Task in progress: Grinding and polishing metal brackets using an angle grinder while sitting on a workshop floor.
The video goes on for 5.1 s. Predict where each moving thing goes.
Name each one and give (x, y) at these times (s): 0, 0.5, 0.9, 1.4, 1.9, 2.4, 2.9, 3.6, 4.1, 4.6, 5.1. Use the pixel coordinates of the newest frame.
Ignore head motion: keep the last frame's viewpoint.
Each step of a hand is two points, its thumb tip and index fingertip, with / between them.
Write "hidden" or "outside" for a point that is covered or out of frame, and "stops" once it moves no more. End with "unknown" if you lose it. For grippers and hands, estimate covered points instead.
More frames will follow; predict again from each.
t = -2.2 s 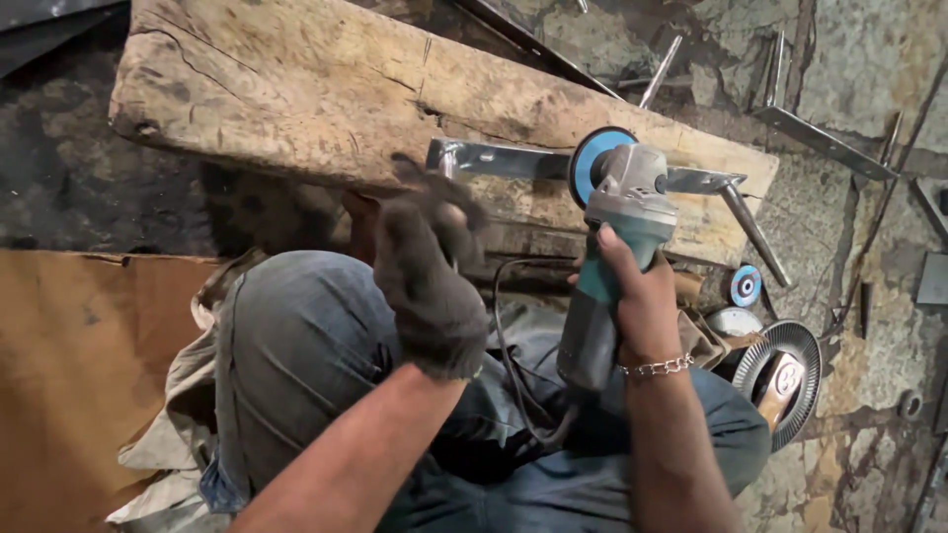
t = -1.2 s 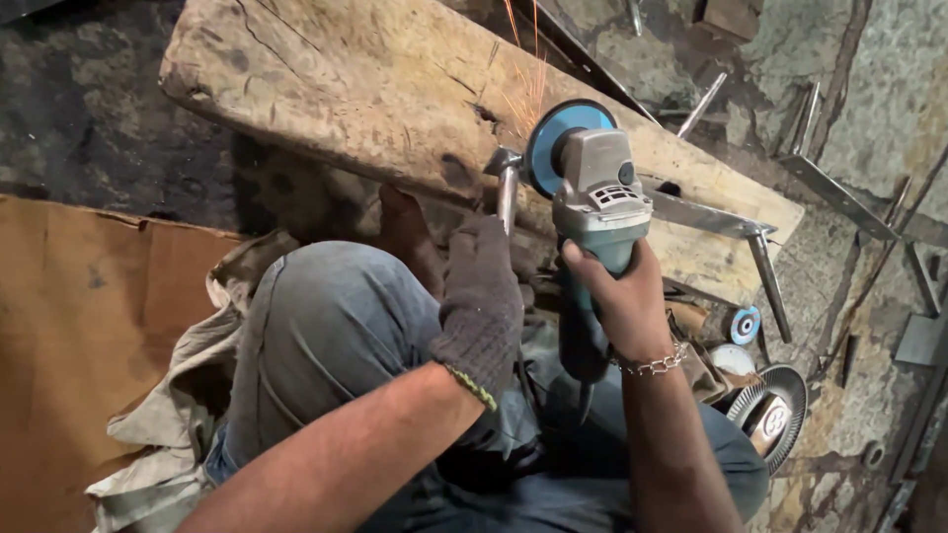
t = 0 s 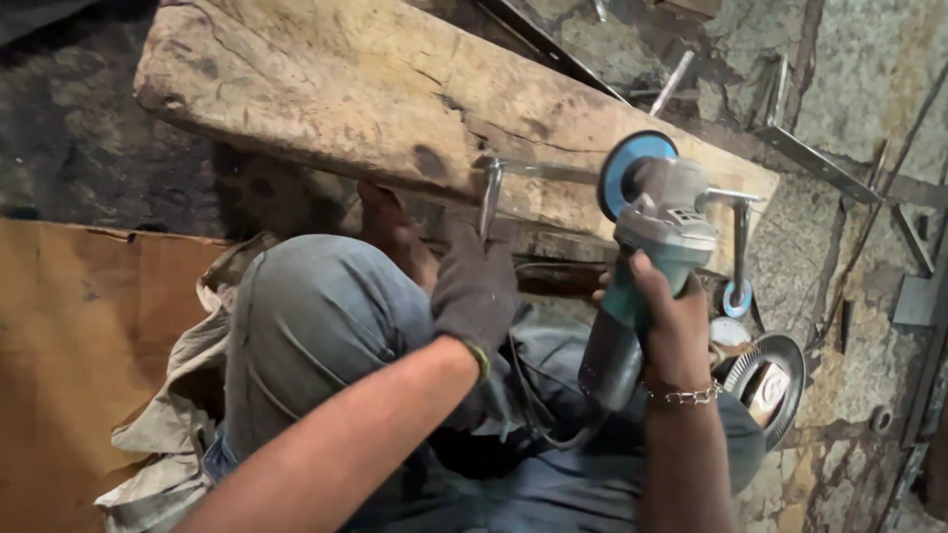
teal angle grinder with blue disc: (649, 264) (690, 291) (646, 255) (663, 250) (603, 240) (644, 245) (656, 245) (629, 250) (653, 250) (651, 235) (630, 238)
flat metal bracket with two rods: (595, 176) (629, 187) (576, 178) (582, 172) (656, 187) (701, 193) (583, 173) (685, 187) (710, 191) (702, 191) (676, 192)
left hand: (497, 218)/(475, 239) (510, 227)/(483, 246) (521, 224)/(497, 245) (524, 218)/(510, 245) (525, 221)/(514, 245) (529, 221)/(514, 245) (526, 216)/(508, 240) (524, 218)/(519, 242) (528, 215)/(508, 237) (530, 215)/(519, 247) (531, 218)/(514, 243)
right hand: (636, 261)/(630, 246) (692, 266)/(675, 270) (638, 236)/(629, 239) (643, 216)/(638, 240) (577, 217)/(583, 222) (630, 208)/(628, 235) (644, 207)/(636, 226) (616, 219)/(609, 236) (643, 210)/(633, 231) (632, 203)/(629, 217) (604, 205)/(600, 217)

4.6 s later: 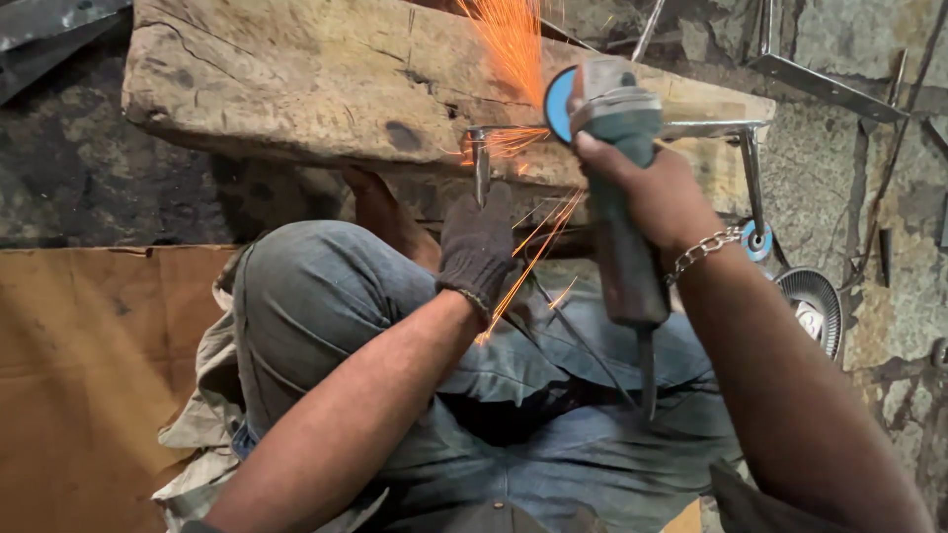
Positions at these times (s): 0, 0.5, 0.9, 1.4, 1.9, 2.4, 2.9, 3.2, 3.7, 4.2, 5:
teal angle grinder with blue disc: (616, 181) (594, 187) (596, 188) (577, 197) (692, 201) (685, 179) (661, 179) (694, 189) (705, 191) (610, 185) (594, 190)
flat metal bracket with two rods: (667, 130) (642, 137) (645, 135) (627, 139) (605, 143) (612, 142) (583, 138) (613, 141) (615, 143) (651, 142) (638, 139)
right hand: (588, 151)/(596, 169) (559, 156)/(565, 173) (567, 158)/(579, 186) (543, 172)/(556, 187) (671, 163)/(673, 189) (645, 155)/(669, 175) (618, 158)/(644, 174) (672, 149)/(669, 174) (682, 150)/(690, 182) (583, 157)/(604, 192) (558, 167)/(574, 184)

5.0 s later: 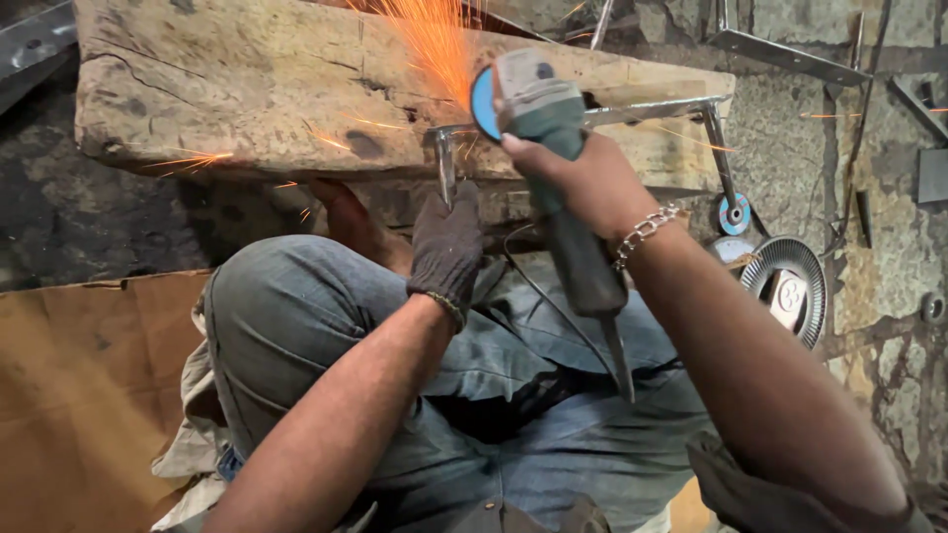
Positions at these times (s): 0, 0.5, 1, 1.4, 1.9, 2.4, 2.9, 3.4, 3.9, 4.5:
teal angle grinder with blue disc: (554, 172) (597, 181) (700, 173) (677, 171) (695, 159) (705, 152) (707, 158) (669, 160) (638, 169) (711, 176)
flat metal bracket with two rods: (595, 116) (635, 116) (588, 127) (585, 125) (582, 126) (583, 126) (579, 129) (579, 128) (560, 134) (593, 133)
right hand: (513, 153)/(535, 168) (571, 149)/(578, 175) (682, 133)/(675, 170) (653, 140)/(654, 169) (666, 133)/(680, 160) (675, 120)/(689, 155) (673, 125)/(685, 157) (635, 129)/(648, 151) (614, 134)/(624, 167) (701, 138)/(697, 170)

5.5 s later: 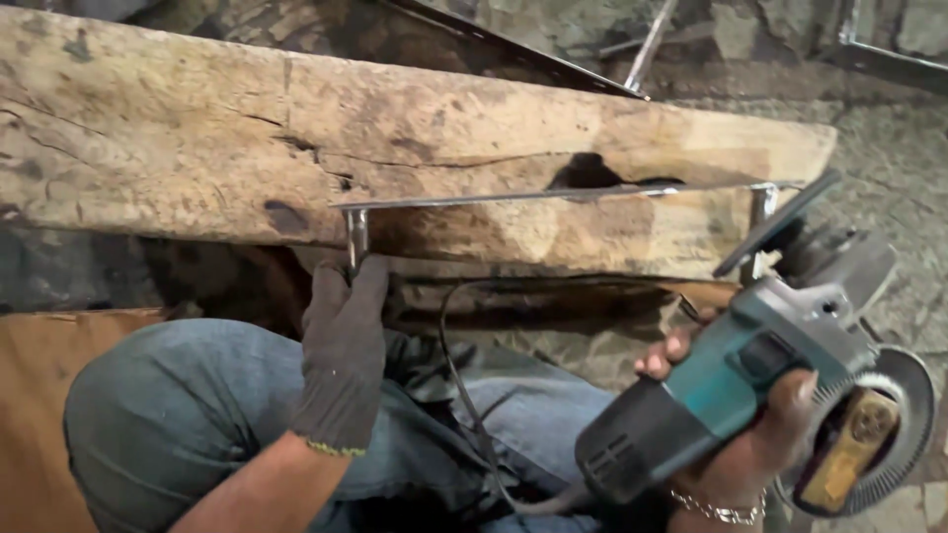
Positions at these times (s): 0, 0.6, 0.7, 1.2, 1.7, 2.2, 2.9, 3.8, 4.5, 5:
teal angle grinder with blue disc: (733, 363) (764, 364) (773, 368) (802, 383) (783, 367) (716, 340) (727, 322) (692, 316) (760, 342) (754, 334)
flat metal bracket with two rods: (563, 194) (539, 181) (531, 178) (525, 162) (488, 153) (463, 186) (467, 167) (473, 171) (484, 165) (487, 152)
left hand: (371, 259)/(369, 282) (363, 247)/(366, 275) (352, 246)/(357, 276) (342, 190)/(303, 200) (304, 181)/(226, 165) (452, 163)/(398, 56) (439, 180)/(453, 134) (453, 180)/(448, 150) (307, 178)/(166, 133) (309, 196)/(243, 201)
right hand: (812, 394)/(709, 334) (850, 396)/(735, 326) (876, 404)/(750, 322) (905, 409)/(794, 337) (876, 374)/(778, 326) (741, 305)/(707, 301) (733, 286)/(705, 295) (693, 290)/(672, 300) (783, 308)/(749, 305) (781, 299)/(737, 298)

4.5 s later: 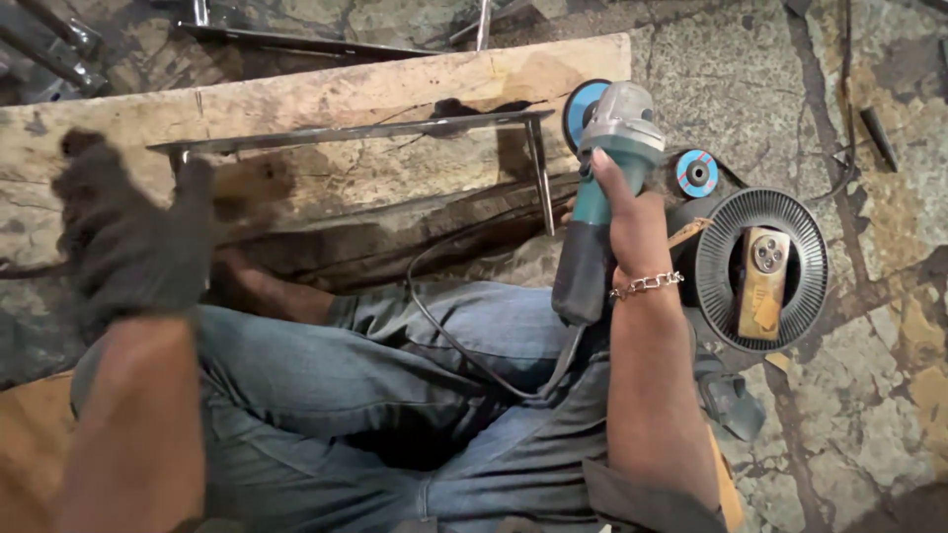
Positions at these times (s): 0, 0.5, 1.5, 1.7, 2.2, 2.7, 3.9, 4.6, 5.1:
teal angle grinder with blue disc: (604, 195) (598, 191) (594, 173) (586, 171) (582, 176) (603, 177) (556, 147) (471, 144) (647, 198)
flat metal bracket with two rods: (355, 132) (354, 121) (324, 108) (321, 106) (322, 103) (332, 101) (336, 93) (341, 91) (354, 96)
left hand: (204, 165)/(90, 161) (217, 188)/(173, 215) (162, 135)/(148, 180) (168, 134)/(159, 184) (169, 129)/(156, 177) (176, 125)/(168, 171) (180, 122)/(175, 155) (190, 120)/(182, 159) (187, 129)/(165, 158)
right hand: (600, 157)/(591, 173) (595, 151)/(581, 171) (579, 134)/(581, 161) (567, 131)/(575, 157) (569, 128)/(569, 164) (593, 132)/(588, 174) (521, 93)/(551, 136) (427, 101)/(457, 141) (686, 161)/(639, 172)

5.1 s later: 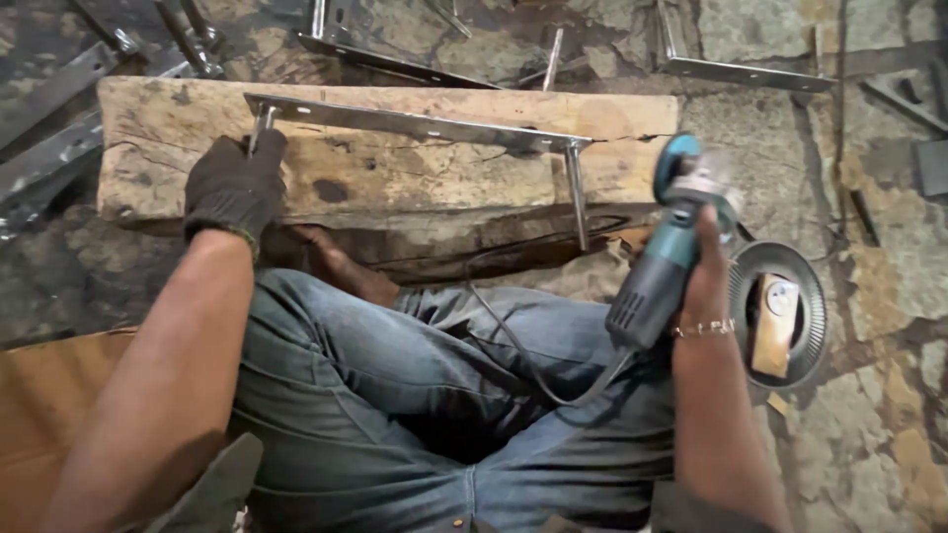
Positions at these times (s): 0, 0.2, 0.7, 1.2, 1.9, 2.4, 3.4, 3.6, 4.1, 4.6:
teal angle grinder with blue disc: (674, 240) (682, 227) (699, 223) (709, 221) (672, 228) (591, 223) (405, 221) (394, 221) (397, 228) (407, 252)
flat metal bracket with two rods: (421, 126) (409, 124) (398, 127) (463, 132) (478, 157) (442, 151) (390, 151) (388, 154) (404, 154) (407, 160)
left hand: (275, 135)/(242, 158) (193, 113)/(195, 119) (171, 54)/(156, 49) (227, 64)/(254, 116) (320, 88)/(349, 135) (281, 82)/(320, 110) (264, 65)/(306, 90) (261, 66)/(307, 93) (275, 72)/(316, 100) (272, 76)/(309, 107)
right hand: (712, 211)/(667, 218) (732, 210)/(675, 207) (754, 225)/(683, 207) (763, 230)/(693, 206) (723, 232)/(667, 218) (597, 194)/(579, 207) (363, 218)/(383, 205) (349, 220)/(384, 199) (337, 225)/(391, 206) (367, 258)/(412, 237)

